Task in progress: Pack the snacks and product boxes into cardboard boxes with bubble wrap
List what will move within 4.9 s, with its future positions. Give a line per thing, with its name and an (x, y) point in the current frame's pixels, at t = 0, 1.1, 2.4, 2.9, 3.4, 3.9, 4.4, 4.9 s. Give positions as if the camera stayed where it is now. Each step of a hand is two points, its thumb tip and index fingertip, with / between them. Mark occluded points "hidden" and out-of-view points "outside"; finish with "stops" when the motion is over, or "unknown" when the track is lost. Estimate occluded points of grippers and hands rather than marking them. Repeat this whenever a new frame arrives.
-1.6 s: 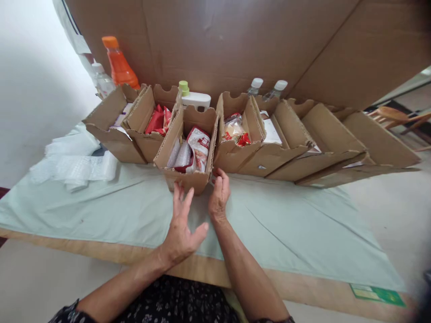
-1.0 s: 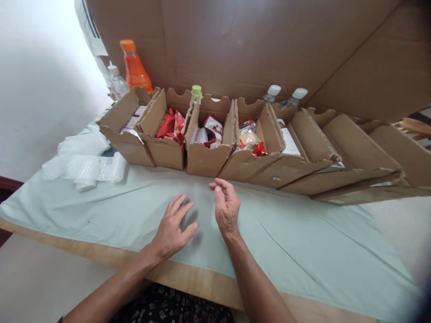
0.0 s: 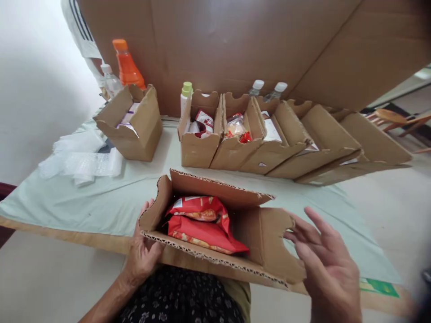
bubble wrap strip: (93, 163) (104, 166) (192, 251) (170, 216) (165, 219) (168, 211) (167, 213) (164, 217)
right hand: (291, 242)/(293, 213) (248, 227)/(245, 220) (220, 265)/(217, 268) (193, 259)/(176, 249) (182, 255)/(180, 245) (167, 261)/(162, 240) (163, 250)/(158, 232) (190, 269)/(172, 256)

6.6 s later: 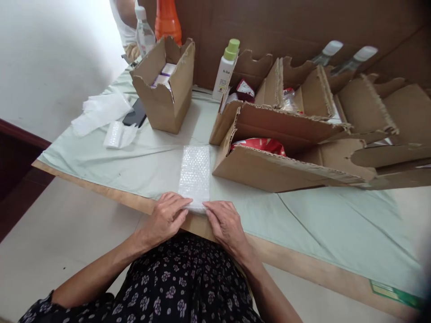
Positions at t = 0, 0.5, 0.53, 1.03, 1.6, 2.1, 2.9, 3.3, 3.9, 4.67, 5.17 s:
cardboard box with red snack bags: (281, 154) (281, 154) (281, 154) (281, 154) (281, 154) (281, 154) (281, 154) (281, 154) (226, 183) (198, 165) (196, 154)
bubble wrap strip: (195, 179) (197, 181) (196, 181) (192, 187) (195, 184) (217, 219) (279, 177) (307, 159) (262, 183) (217, 182) (208, 175)
left hand: (184, 206)/(193, 201) (186, 208)/(189, 199) (185, 209)/(190, 202) (184, 208)/(187, 198) (179, 192)/(176, 180) (213, 219)/(211, 207) (220, 191)/(224, 187) (213, 182)/(208, 156) (190, 205)/(182, 187) (169, 154)/(157, 133) unknown
right hand: (207, 207)/(201, 203) (203, 210)/(196, 204) (202, 210)/(196, 204) (203, 207)/(198, 202) (205, 196)/(201, 187) (231, 228)/(225, 215) (281, 162)/(290, 166) unknown

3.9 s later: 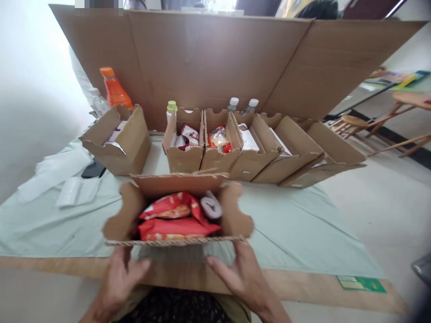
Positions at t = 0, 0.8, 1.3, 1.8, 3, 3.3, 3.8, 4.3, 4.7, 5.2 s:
cardboard box with red snack bags: (178, 215) (153, 203) (150, 193) (147, 184) (148, 141) stops
cardboard box with white and purple packs: (119, 140) (119, 140) (119, 140) (119, 140) (119, 140) (96, 175) (129, 207) (212, 181) (209, 180) (209, 180)
bubble wrap strip: (211, 206) (174, 215) (166, 210) (159, 206) hidden hidden hidden hidden hidden hidden
bubble wrap sheet: (79, 191) (79, 191) (79, 191) (79, 191) (79, 191) (79, 191) (79, 191) (79, 191) (78, 190) (153, 231)
left hand: (149, 249)/(142, 229) (121, 200)/(110, 181) unknown
right hand: (211, 248)/(214, 230) (193, 261)/(185, 242) unknown

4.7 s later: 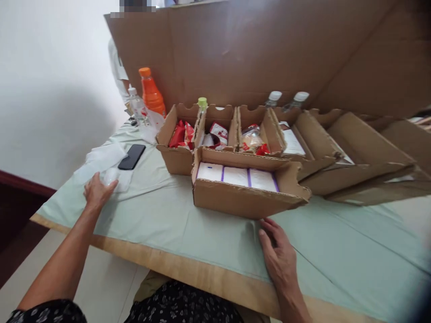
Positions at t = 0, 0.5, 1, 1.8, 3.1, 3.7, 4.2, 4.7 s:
bubble wrap sheet: (116, 180) (183, 234) (220, 240) (217, 244) (222, 246) (222, 273) (216, 259) (220, 254)
left hand: (117, 179)/(106, 173) (167, 235)/(170, 219) (163, 224)/(163, 209) (177, 227)/(178, 212) (194, 247)/(198, 229) (173, 252)/(170, 238) (195, 256)/(203, 236) (187, 245)/(184, 235)
right hand: (261, 231)/(258, 223) (229, 270)/(244, 226) (236, 243)/(235, 239) (259, 252)/(271, 236) (281, 277)/(279, 259) (266, 280)/(266, 274) (231, 259)/(232, 237) (261, 259)/(265, 250)

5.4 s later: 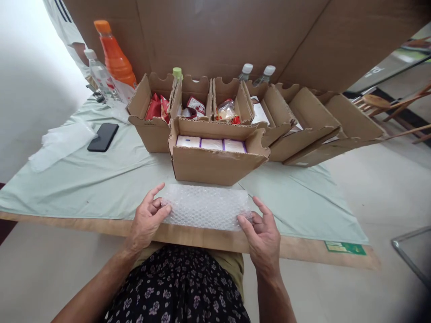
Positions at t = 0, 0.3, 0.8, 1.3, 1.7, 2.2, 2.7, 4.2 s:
bubble wrap sheet: (204, 206) (203, 214) (205, 211) (202, 212) (206, 214) (203, 213) (209, 206) (220, 143)
left hand: (171, 204)/(164, 184) (172, 206)/(176, 201) (172, 205)/(172, 212) (186, 217)/(189, 198) (178, 210)/(178, 195) (174, 207)/(168, 189) (167, 211)/(182, 201) (186, 131)/(185, 133)
right hand: (240, 213)/(251, 196) (244, 218)/(240, 209) (244, 214)/(238, 221) (212, 215)/(209, 199) (255, 219)/(258, 209) (231, 214)/(238, 202) (242, 226)/(232, 213) (260, 138)/(255, 140)

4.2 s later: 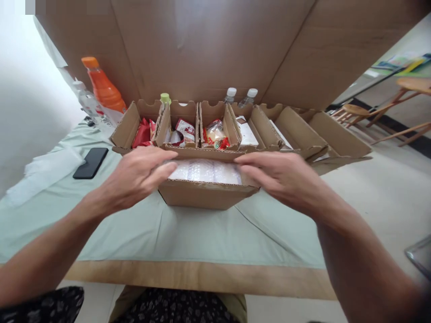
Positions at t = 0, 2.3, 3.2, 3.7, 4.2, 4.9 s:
cardboard box with white and purple packs: (207, 179) (75, 168) (110, 130) (108, 134) (108, 134) hidden
bubble wrap sheet: (206, 171) (72, 161) (110, 125) (112, 127) (112, 127) hidden
left hand: (165, 165)/(167, 164) (95, 201)/(81, 185) (110, 167)/(110, 160) (56, 174)/(59, 176) (131, 206)/(135, 197) (200, 207)/(203, 196)
right hand: (246, 166)/(242, 167) (137, 210)/(130, 197) (139, 206)/(131, 200) (138, 209)/(130, 206) (130, 242)/(133, 235) (392, 157)/(382, 141)

